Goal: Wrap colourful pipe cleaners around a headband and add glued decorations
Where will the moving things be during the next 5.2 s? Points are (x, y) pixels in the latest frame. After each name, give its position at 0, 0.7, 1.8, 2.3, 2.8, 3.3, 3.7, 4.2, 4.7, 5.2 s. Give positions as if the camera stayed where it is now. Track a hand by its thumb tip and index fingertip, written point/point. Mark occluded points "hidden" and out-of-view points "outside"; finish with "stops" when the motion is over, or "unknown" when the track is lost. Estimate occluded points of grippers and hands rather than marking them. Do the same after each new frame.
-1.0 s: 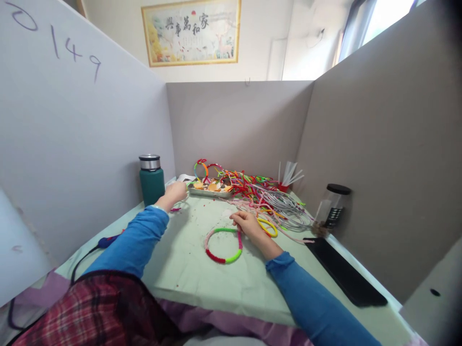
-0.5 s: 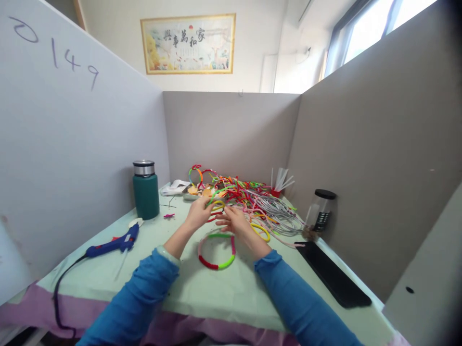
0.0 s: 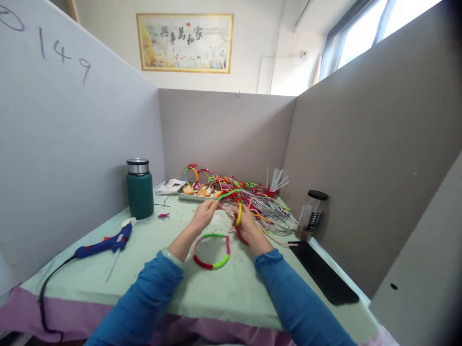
green pipe cleaner: (230, 193) (221, 202) (220, 205) (221, 205) (221, 208) (220, 209) (220, 210) (207, 224) (210, 220) (221, 213)
scissors with yellow and red handles: hidden (226, 226) hidden (225, 227) (224, 226) (223, 226) (223, 226) (238, 226) (241, 235) (241, 235)
left hand: (218, 203)/(222, 209) (213, 211)/(216, 216) (212, 212)/(212, 212) (214, 212)/(214, 213) (215, 213)/(214, 214) (213, 215)/(214, 217) (214, 214)/(214, 217) (210, 207)/(208, 208) (211, 207)/(209, 206) (216, 211)/(215, 211)

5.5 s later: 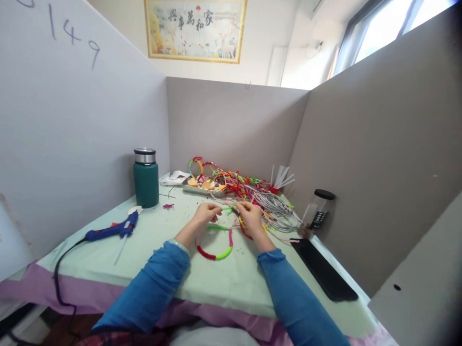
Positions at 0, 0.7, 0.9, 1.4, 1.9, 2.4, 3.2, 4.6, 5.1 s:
ring headband wrapped in red, green and pink: (214, 242) (215, 242) (216, 238) (214, 233) (216, 234) (216, 235) (215, 237) (215, 236) (217, 231)
left hand: (223, 210)/(222, 214) (221, 226)/(224, 227) (220, 219)/(223, 221) (219, 216)/(221, 215) (227, 214)/(227, 215) (228, 213)/(226, 219) (228, 212)/(225, 221) (228, 215)/(223, 220) (227, 209)/(224, 215)
right hand: (237, 205)/(236, 206) (238, 203)/(239, 204) (234, 208)/(234, 210) (230, 212)/(230, 215) (231, 214)/(228, 210) (234, 215)/(228, 213) (231, 214)/(228, 214) (231, 215)/(229, 214) (227, 214)/(228, 220)

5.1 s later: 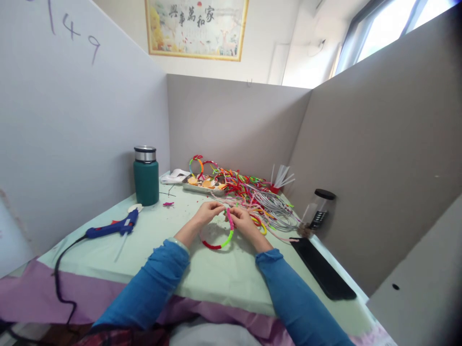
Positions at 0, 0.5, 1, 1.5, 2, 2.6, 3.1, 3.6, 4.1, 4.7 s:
left hand: (227, 208)/(223, 213) (224, 207)/(219, 214) (225, 208)/(219, 214) (225, 207)/(221, 216) (225, 209)/(222, 216) (226, 218)/(227, 219) (229, 218)/(229, 218) (229, 215)/(229, 216) (227, 210)/(226, 211) (226, 210)/(226, 210)
right hand: (227, 213)/(228, 219) (229, 213)/(226, 206) (225, 213)/(224, 212) (228, 209)/(230, 214) (229, 211)/(229, 213) (228, 211)/(230, 215) (230, 211)/(232, 214) (231, 210)/(227, 209) (230, 209)/(229, 209) (230, 209)/(231, 208)

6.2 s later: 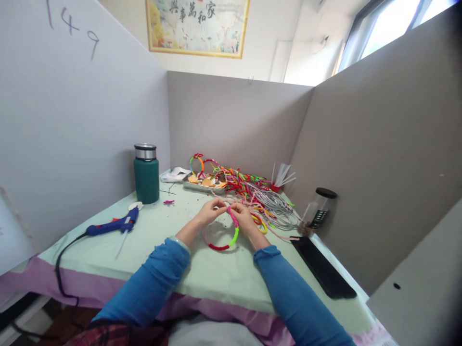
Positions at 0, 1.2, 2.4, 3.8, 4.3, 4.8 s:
left hand: (228, 208)/(225, 209) (224, 217)/(223, 222) (227, 210)/(227, 211) (226, 217)/(226, 217) (223, 210)/(222, 212) (226, 211)/(224, 212)

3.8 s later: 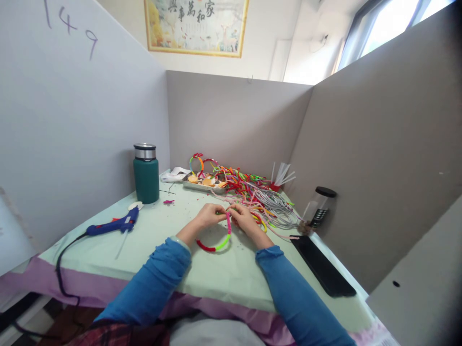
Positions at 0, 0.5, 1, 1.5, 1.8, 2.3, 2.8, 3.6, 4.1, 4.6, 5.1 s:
left hand: (226, 216)/(226, 217) (223, 209)/(222, 211) (226, 211)/(224, 211) (228, 211)/(229, 206) (225, 209)/(226, 210) (223, 207)/(223, 210) (224, 216)/(224, 217) (228, 213)/(228, 210) (226, 208)/(226, 207) (224, 212)/(224, 213) (227, 216)/(227, 216)
right hand: (229, 211)/(228, 212) (232, 204)/(232, 203) (231, 206)/(228, 202) (231, 212)/(226, 214) (227, 212)/(227, 219) (229, 211)/(227, 213) (228, 211)/(228, 214) (229, 209)/(232, 212) (229, 209)/(230, 212) (227, 210)/(227, 212) (228, 211)/(231, 213)

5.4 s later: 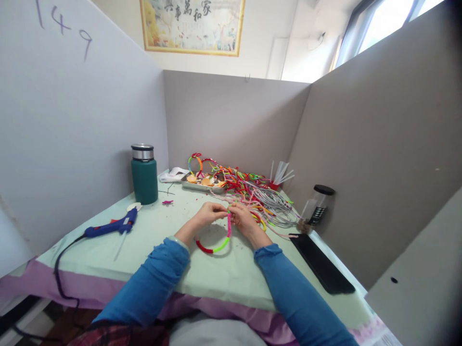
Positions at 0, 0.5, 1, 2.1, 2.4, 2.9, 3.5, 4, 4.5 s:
ring headband wrapped in red, green and pink: (213, 233) (215, 226) (224, 225) (223, 225) (222, 224) (222, 224) (217, 227) stops
left hand: (229, 215)/(228, 215) (224, 207)/(225, 204) (225, 207)/(222, 208) (224, 204)/(222, 212) (222, 203)/(221, 211) (222, 204)/(221, 212) (224, 209)/(226, 206) stops

